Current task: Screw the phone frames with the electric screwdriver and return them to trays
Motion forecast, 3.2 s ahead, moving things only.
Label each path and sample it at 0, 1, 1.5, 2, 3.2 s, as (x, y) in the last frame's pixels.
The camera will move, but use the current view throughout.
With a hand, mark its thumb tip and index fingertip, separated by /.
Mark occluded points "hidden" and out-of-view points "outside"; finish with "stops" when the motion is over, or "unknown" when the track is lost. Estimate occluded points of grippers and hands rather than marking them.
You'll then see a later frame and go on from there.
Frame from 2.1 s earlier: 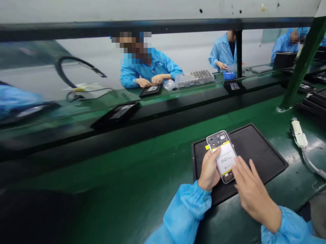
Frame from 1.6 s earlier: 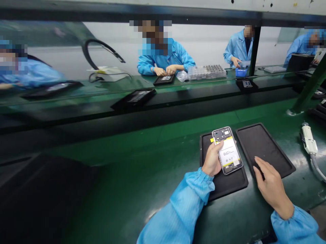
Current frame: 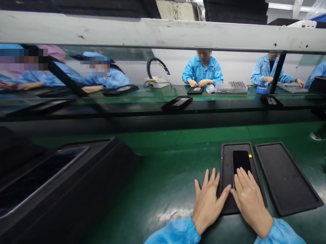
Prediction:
smartphone with yellow tab: (242, 169) (13, 183) (13, 183) hidden hidden
black foam tray: (240, 176) outside outside hidden hidden
left hand: (225, 185)/(219, 172) outside (23, 208)/(45, 192) unknown

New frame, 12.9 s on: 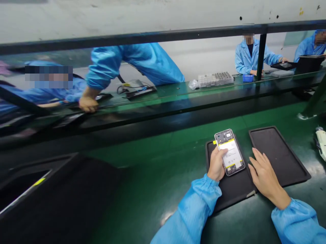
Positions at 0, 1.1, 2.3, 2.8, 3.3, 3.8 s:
black foam tray with taped corner: (230, 178) (230, 178) (230, 178) (230, 178) (230, 178) (213, 177)
smartphone with yellow tab: (230, 152) (230, 153) (227, 151) (229, 154) (224, 165) (216, 165)
left hand: (229, 150)/(228, 143) (218, 146)/(228, 144) (215, 145)/(228, 140) (202, 159)/(203, 156) (212, 176)/(208, 162) (197, 168)/(196, 159)
right hand: (251, 165)/(247, 160) (255, 166)/(248, 159) (235, 166)/(234, 161) (237, 170)/(232, 156) (223, 179)/(225, 167) (230, 166)/(233, 157)

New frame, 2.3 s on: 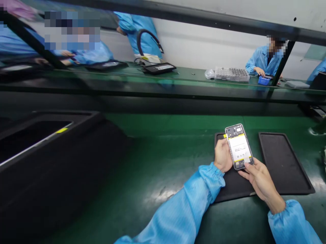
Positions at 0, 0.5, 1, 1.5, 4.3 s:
black foam tray with taped corner: (233, 169) (233, 169) (233, 169) (222, 167) hidden
smartphone with yellow tab: (239, 146) (241, 150) (232, 159) (226, 157) hidden
left hand: (228, 137)/(241, 136) (212, 148)/(213, 146) (217, 167)/(214, 153) (210, 155)/(206, 147) (223, 140)/(219, 132)
right hand: (245, 162)/(242, 158) (246, 167)/(244, 152) (230, 173)/(232, 162) (242, 161)/(241, 154) (234, 175)/(236, 158)

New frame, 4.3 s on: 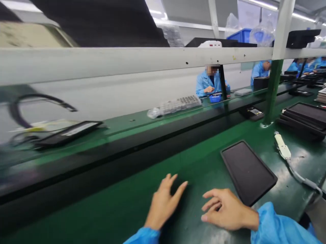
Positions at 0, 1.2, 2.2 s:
black foam tray: (253, 113) (234, 113) (229, 159)
smartphone with yellow tab: (255, 112) hidden (232, 152)
left hand: (183, 184)/(178, 176) (219, 168)/(216, 158) (221, 160)/(206, 157)
right hand: (201, 222)/(201, 198) (239, 123)/(237, 120) (235, 193)/(231, 191)

